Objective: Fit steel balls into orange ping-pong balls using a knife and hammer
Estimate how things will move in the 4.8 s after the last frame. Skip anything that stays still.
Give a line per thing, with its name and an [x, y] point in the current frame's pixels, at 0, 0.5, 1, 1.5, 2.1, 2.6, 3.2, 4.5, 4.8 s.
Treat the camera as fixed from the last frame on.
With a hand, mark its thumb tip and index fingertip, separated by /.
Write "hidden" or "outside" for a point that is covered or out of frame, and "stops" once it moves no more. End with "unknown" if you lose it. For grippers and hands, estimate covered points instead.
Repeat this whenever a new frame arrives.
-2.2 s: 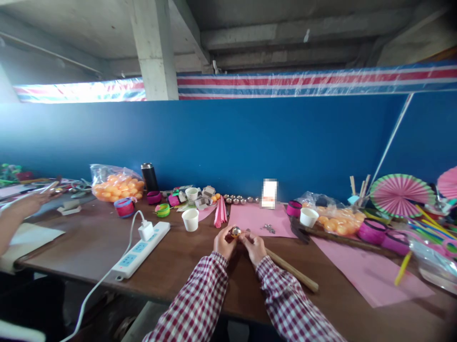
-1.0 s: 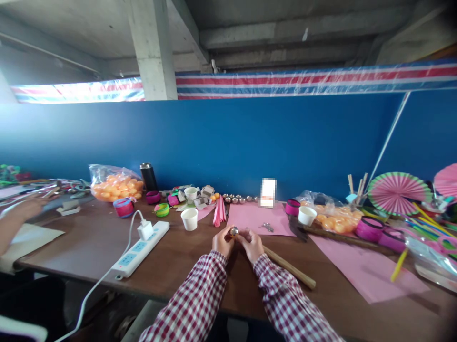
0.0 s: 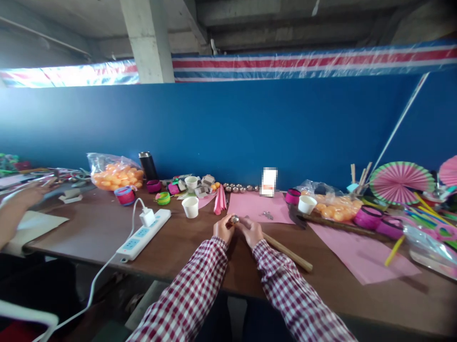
wooden-handled hammer: [276, 244] [276, 244] [276, 244] [276, 244] [276, 242] [279, 240] [273, 238] [269, 237] [269, 238]
right hand: [237, 223]/[236, 218] [236, 223]/[236, 218] [237, 222]/[237, 219] [238, 221]/[238, 219] [261, 232]/[260, 224] [264, 231]/[266, 232] [260, 227]/[261, 226] [255, 228]/[258, 230] [255, 229]/[258, 231]

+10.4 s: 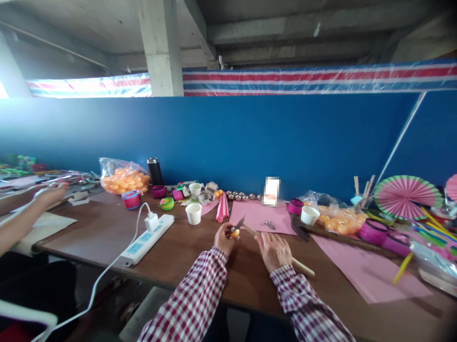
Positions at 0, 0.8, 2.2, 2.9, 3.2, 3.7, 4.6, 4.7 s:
right hand: [258, 237]/[263, 240] [259, 236]/[264, 238] [260, 235]/[265, 238] [260, 235]/[264, 236] [264, 234]/[267, 234] [267, 240]/[268, 240] [269, 211]/[258, 211] [263, 211]/[251, 211]

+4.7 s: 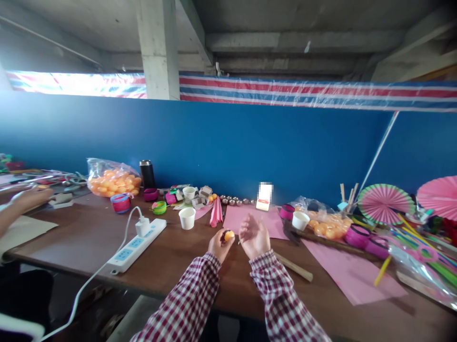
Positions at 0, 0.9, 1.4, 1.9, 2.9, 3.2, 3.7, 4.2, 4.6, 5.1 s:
left hand: [234, 238]/[230, 230] [234, 232]/[229, 222] [226, 229]/[223, 225] [234, 236]/[233, 231] stops
right hand: [257, 217]/[246, 217] [240, 230]/[238, 222] [234, 240]/[232, 231] [233, 240]/[234, 229] [234, 241]/[233, 231] [233, 242]/[233, 231] [236, 242]/[234, 232] [236, 240]/[235, 231] stops

